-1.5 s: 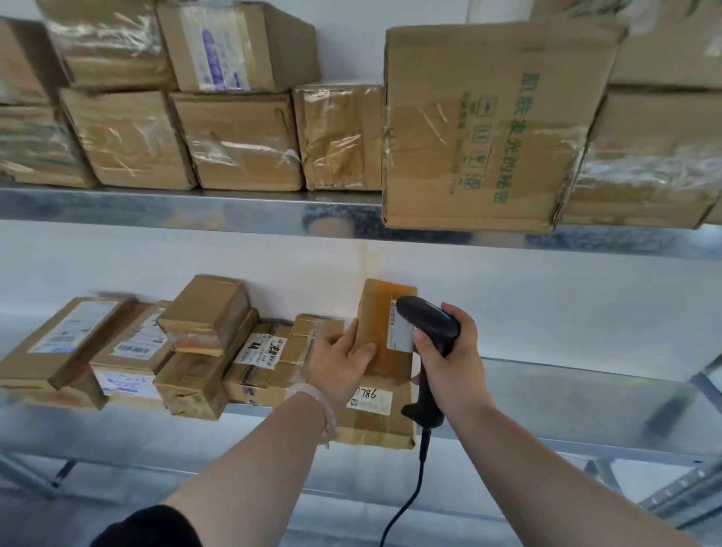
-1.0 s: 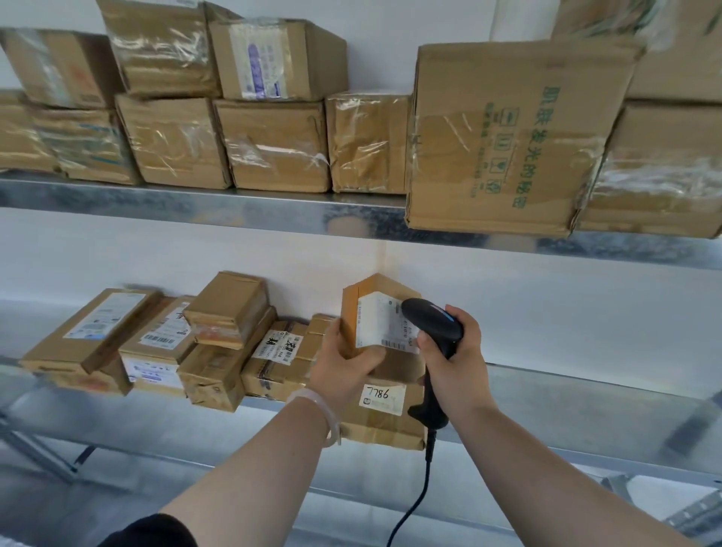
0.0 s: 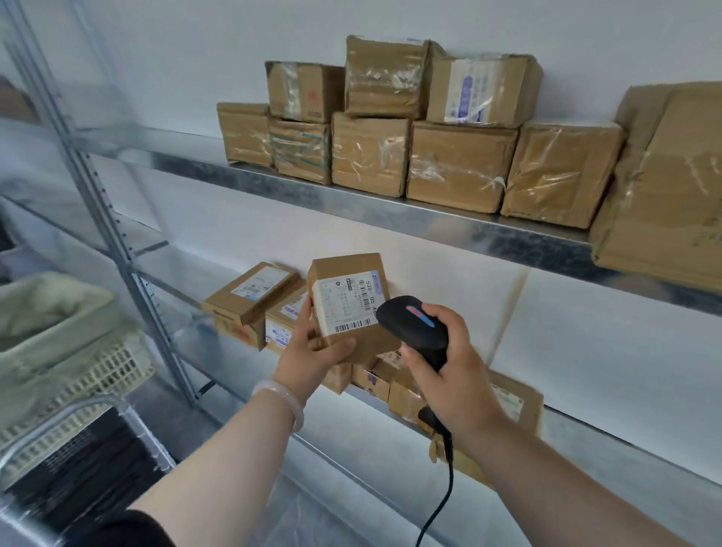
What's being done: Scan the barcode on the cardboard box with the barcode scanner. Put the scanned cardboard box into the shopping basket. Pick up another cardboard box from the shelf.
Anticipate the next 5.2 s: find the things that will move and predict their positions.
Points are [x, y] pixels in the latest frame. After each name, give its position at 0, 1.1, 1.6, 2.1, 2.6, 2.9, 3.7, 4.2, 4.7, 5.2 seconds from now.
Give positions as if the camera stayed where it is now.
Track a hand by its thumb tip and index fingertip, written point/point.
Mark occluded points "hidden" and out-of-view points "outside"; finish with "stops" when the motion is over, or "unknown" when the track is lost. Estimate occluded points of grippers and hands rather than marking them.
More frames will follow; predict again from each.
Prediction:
black corded barcode scanner: [420, 338] [83, 328] outside outside outside outside [219, 290] [497, 318] outside hidden
small cardboard box with orange tape: [350, 307] [54, 329] outside outside outside outside hidden hidden hidden hidden
left hand: [351, 341]/[315, 294] [61, 356]/[17, 330] outside outside outside outside [226, 291]/[233, 238] [466, 300]/[487, 194] outside unknown
right hand: [401, 349]/[418, 310] [71, 340]/[72, 301] outside outside outside outside [221, 299]/[213, 261] [471, 329]/[516, 264] unknown

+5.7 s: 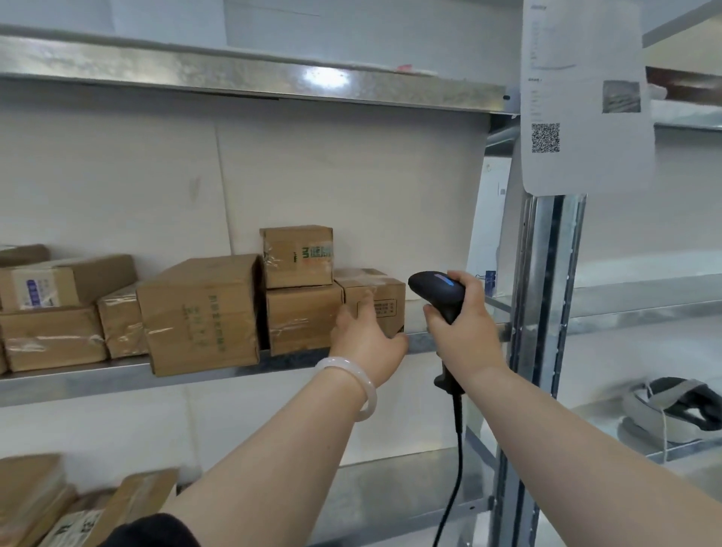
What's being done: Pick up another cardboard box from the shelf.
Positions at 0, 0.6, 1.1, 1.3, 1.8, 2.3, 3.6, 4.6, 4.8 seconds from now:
black corded barcode scanner: [441, 305] [430, 288] [444, 279] [432, 282] [453, 286] [496, 318] [451, 460] [389, 500] [355, 525]
small clear-taped cardboard box with black print: [373, 300] [375, 299] [384, 299] [381, 298] [401, 302] [422, 313] [381, 475] [321, 531] outside
left hand: [401, 330]/[369, 291] [397, 311]/[347, 275] [399, 305]/[357, 273] [396, 302]/[356, 274] [384, 289]/[378, 283] [481, 330]/[392, 304] [406, 494]/[343, 467] outside/[281, 544] outside
right hand: [430, 305]/[447, 273] [419, 286]/[436, 261] [433, 275]/[450, 254] [424, 277]/[439, 258] [443, 281]/[462, 261] [470, 323]/[504, 290] [433, 472]/[448, 427] [373, 515]/[387, 468] outside/[351, 492]

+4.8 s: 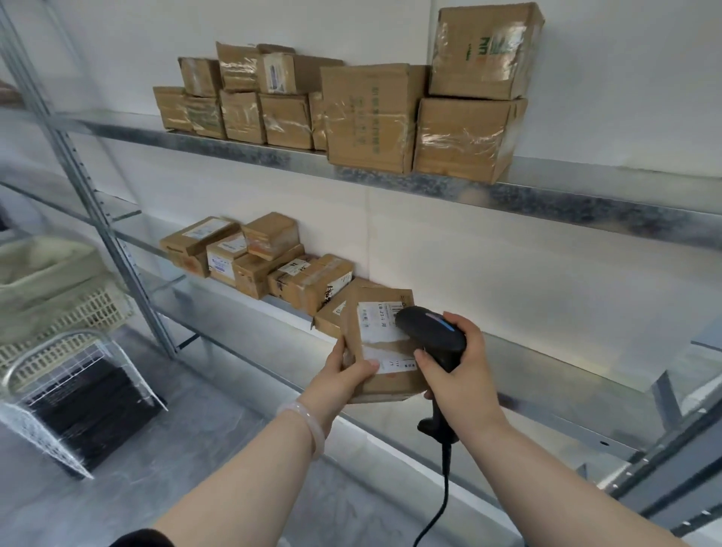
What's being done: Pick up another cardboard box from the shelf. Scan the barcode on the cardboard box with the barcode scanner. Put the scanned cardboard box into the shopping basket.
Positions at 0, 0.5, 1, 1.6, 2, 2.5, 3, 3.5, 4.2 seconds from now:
black corded barcode scanner: [434, 343] [326, 315] [172, 304] [60, 289] [32, 274] [43, 246] outside outside outside
small clear-taped cardboard box with black print: [381, 344] [264, 328] [132, 332] [48, 340] [26, 334] [35, 294] outside outside outside
left hand: [386, 356]/[361, 329] [257, 353]/[238, 314] [106, 351]/[112, 319] [20, 354]/[26, 323] outside/[6, 320] [19, 302]/[14, 291] outside outside outside
right hand: [415, 352]/[440, 316] [314, 330]/[327, 291] [168, 326]/[157, 288] [66, 313]/[41, 273] [39, 298]/[10, 260] [42, 260]/[31, 230] outside outside outside

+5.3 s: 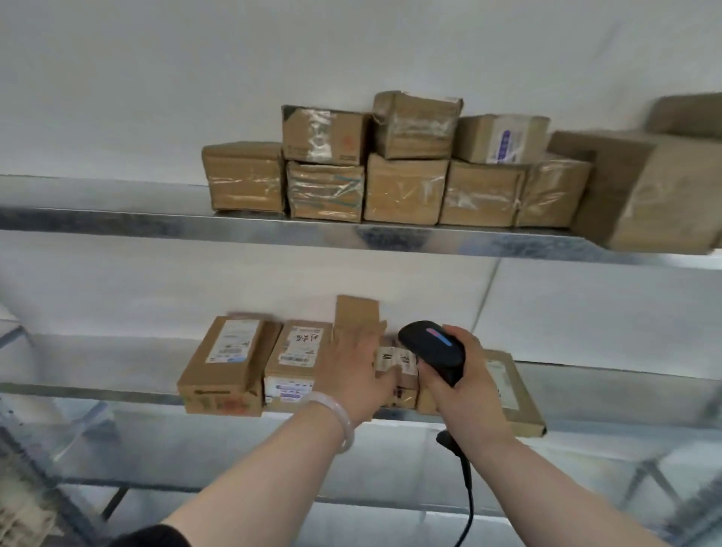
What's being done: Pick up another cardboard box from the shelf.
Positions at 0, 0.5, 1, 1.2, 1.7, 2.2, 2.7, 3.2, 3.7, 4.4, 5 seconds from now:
black corded barcode scanner: [435, 355] [609, 340] outside outside outside outside outside outside outside outside outside
cardboard box with green logo, marked 1512: [688, 115] [688, 115] [688, 115] [688, 115] [705, 144] [715, 135] outside outside [576, 351] [559, 385] [528, 392]
left hand: [395, 363]/[385, 325] [537, 331]/[521, 276] outside outside outside outside outside outside [660, 399]/[611, 355] [708, 452]/[564, 378] [592, 443]/[541, 405]
right hand: [420, 365]/[441, 329] [581, 348]/[628, 307] outside outside outside outside outside outside outside [713, 426]/outside [697, 435]/outside

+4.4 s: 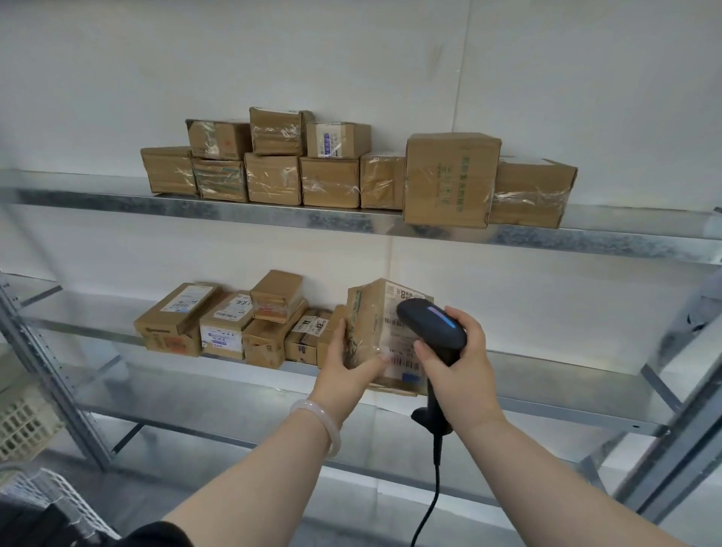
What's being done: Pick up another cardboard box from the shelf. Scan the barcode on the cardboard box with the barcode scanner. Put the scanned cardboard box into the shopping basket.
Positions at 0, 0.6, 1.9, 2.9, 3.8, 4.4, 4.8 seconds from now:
black corded barcode scanner: [435, 337] [425, 341] [257, 413] outside outside outside outside
cardboard box with green logo, marked 1512: [387, 336] [381, 346] [165, 392] outside outside outside outside
left hand: [394, 356]/[349, 315] [365, 365]/[349, 342] [147, 408]/[111, 399] outside outside outside outside
right hand: [415, 343]/[442, 312] [409, 352]/[430, 317] [248, 441]/[247, 388] outside outside outside outside

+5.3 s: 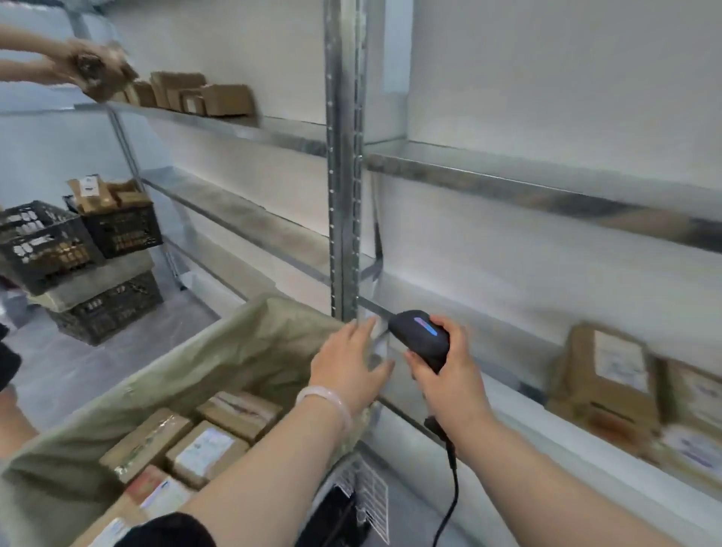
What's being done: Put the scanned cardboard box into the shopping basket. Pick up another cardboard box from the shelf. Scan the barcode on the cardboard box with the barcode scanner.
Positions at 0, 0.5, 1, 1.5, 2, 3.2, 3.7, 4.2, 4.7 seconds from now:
black corded barcode scanner: [423, 342] outside outside outside outside hidden outside outside hidden
left hand: [392, 355]/[371, 309] outside outside outside outside outside outside outside outside
right hand: [404, 353]/[426, 320] outside unknown

